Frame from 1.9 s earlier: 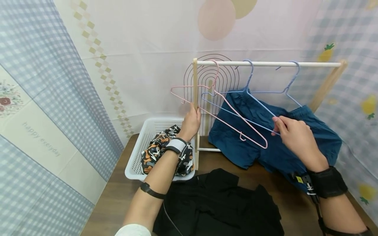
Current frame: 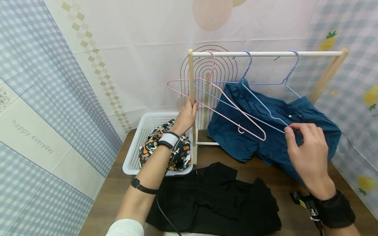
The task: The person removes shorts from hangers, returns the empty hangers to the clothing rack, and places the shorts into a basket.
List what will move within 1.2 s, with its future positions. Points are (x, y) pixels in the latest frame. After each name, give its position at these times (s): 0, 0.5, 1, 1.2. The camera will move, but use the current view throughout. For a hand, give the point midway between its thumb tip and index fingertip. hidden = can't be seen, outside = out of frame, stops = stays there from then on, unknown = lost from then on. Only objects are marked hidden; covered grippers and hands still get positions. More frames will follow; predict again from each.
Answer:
right hand: (290, 129) (262, 154) (220, 178) (213, 181)

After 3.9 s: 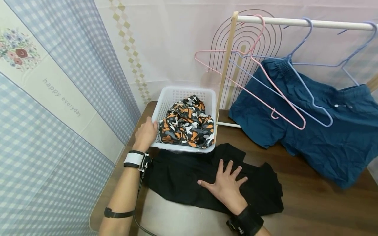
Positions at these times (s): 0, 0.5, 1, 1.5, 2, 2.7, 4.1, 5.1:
black shorts: (211, 178) (210, 180) (214, 182) (221, 175) (241, 163) (236, 131) (179, 113) (177, 127)
right hand: (213, 169) (216, 168) (225, 167) (242, 162) (266, 150) (255, 104) (190, 84) (181, 112)

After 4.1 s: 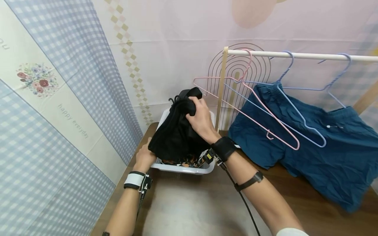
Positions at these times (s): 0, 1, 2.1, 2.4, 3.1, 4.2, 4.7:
black shorts: (179, 132) (178, 146) (180, 144) (182, 144) (185, 143) (197, 142) (197, 142)
left hand: (156, 146) (156, 143) (156, 142) (156, 142) (155, 138) (199, 110) (218, 99)
right hand: (190, 106) (182, 131) (186, 131) (188, 132) (199, 142) (246, 163) (280, 168)

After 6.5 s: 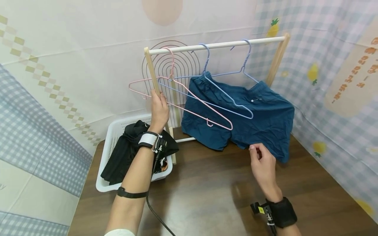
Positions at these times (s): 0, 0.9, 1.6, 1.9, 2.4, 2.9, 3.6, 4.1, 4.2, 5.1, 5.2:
right hand: (252, 147) (268, 129) (275, 120) (276, 116) (279, 106) (278, 99) (270, 93) (272, 101) (273, 102) (277, 101) (279, 100)

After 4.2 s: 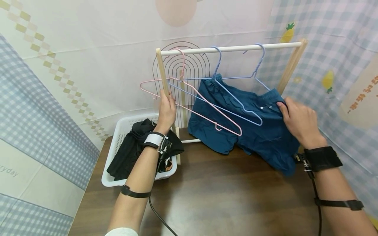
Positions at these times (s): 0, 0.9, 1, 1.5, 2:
teal shorts: (247, 121) (249, 121) (250, 120) (258, 119) (267, 117)
blue wire hanger: (253, 79) (257, 78) (258, 77) (266, 75) (279, 73)
right hand: (284, 108) (289, 107) (291, 107) (302, 106) (315, 108)

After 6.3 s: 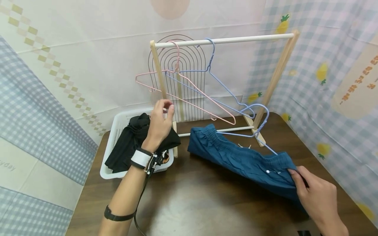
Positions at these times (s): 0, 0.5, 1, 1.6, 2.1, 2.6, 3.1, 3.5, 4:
teal shorts: (246, 162) (247, 164) (243, 167) (227, 166) (210, 167) (198, 172) (195, 174) stops
blue wire hanger: (255, 138) (256, 136) (249, 134) (230, 131) (209, 132) (192, 137) (188, 139) stops
left hand: (175, 105) (204, 125) (201, 132) (182, 139) (166, 145) (161, 150) (164, 153) stops
right hand: (294, 175) (298, 175) (293, 166) (272, 154) (252, 149) (232, 147) (229, 150) (225, 149) (211, 144)

